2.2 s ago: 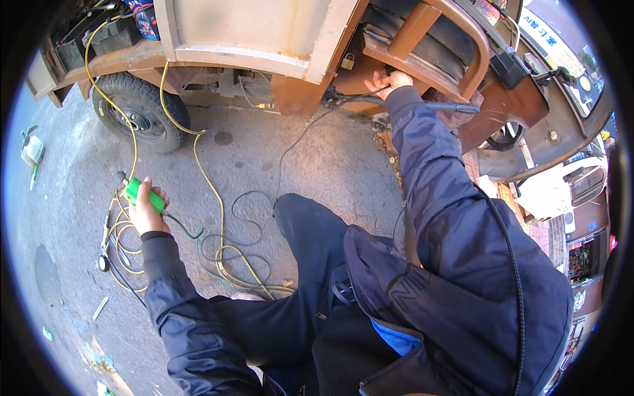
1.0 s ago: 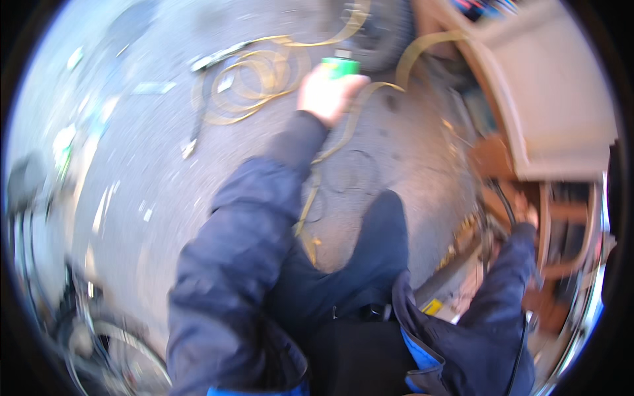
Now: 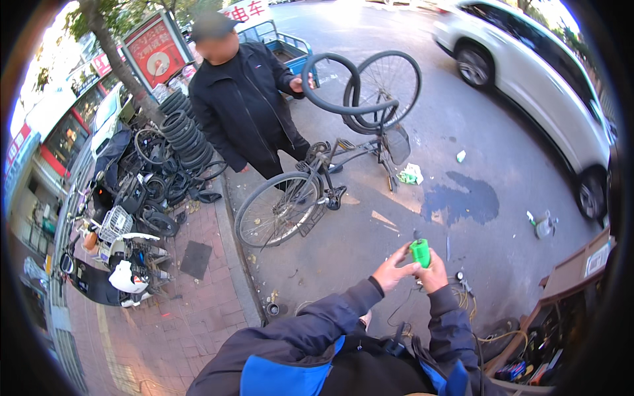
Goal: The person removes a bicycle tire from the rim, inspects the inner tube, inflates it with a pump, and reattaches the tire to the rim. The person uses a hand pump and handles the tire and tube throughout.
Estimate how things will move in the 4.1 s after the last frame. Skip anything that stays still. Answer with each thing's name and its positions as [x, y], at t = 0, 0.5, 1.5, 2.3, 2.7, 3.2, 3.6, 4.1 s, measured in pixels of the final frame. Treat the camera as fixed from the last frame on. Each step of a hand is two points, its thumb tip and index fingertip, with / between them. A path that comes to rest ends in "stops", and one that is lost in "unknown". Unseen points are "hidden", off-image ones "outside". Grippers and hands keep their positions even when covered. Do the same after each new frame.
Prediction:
green corded rotary grinder: [421, 252] [459, 183] [380, 98] [412, 117] [454, 137] [447, 145] [442, 142] [436, 135]
black bicycle inner tube: [342, 99] [342, 99] [350, 97] [406, 95] [420, 116] [426, 131] stops
left hand: [414, 262]/[410, 244] [329, 219]/[331, 216] [359, 81]/[355, 80] [413, 85]/[406, 76] [431, 121]/[431, 119] [429, 138]/[435, 136] [425, 140]/[431, 138] [422, 140]/[430, 137]
right hand: [413, 266]/[417, 251] [448, 178]/[455, 178] [377, 105]/[377, 98] [405, 117]/[406, 116] [448, 131]/[450, 139] [440, 142]/[449, 146] [437, 145]/[444, 140] [435, 139]/[438, 132]

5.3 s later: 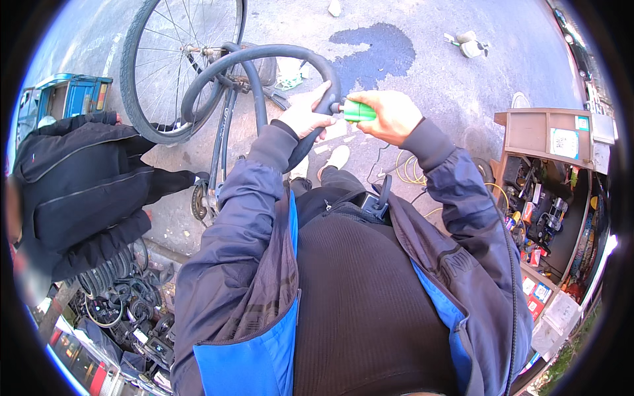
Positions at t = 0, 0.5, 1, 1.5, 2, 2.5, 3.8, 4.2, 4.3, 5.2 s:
green corded rotary grinder: [359, 111] [363, 106] [363, 108] [360, 114] [359, 105] [359, 99] [357, 104] [360, 96] [358, 101] [365, 99]

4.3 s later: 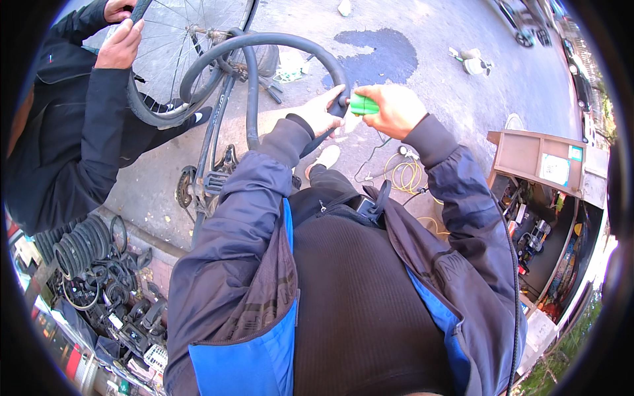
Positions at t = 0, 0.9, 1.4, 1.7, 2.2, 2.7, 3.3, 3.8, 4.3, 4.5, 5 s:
left hand: [343, 123]/[343, 86] [342, 123]/[342, 87] [341, 121]/[340, 85] [343, 121]/[341, 87] [341, 120]/[338, 87] [341, 118]/[338, 87] [339, 112]/[337, 84] [338, 112]/[339, 85] [336, 111]/[338, 83] [336, 109]/[338, 82] [334, 104]/[338, 81]

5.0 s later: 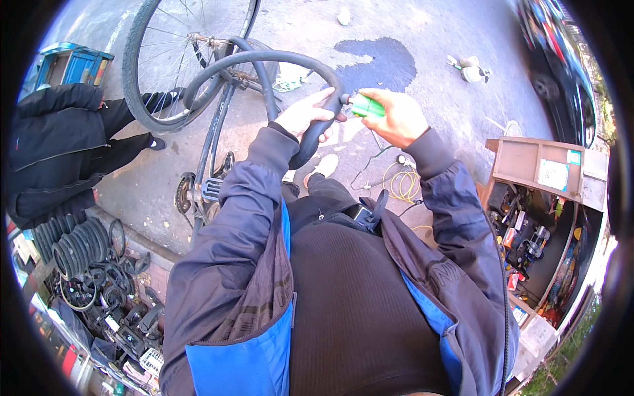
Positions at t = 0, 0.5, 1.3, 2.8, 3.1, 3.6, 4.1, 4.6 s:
left hand: [329, 113]/[334, 90] [330, 113]/[339, 92] [330, 118]/[344, 93] [335, 124]/[334, 91] [336, 126]/[336, 92] stops

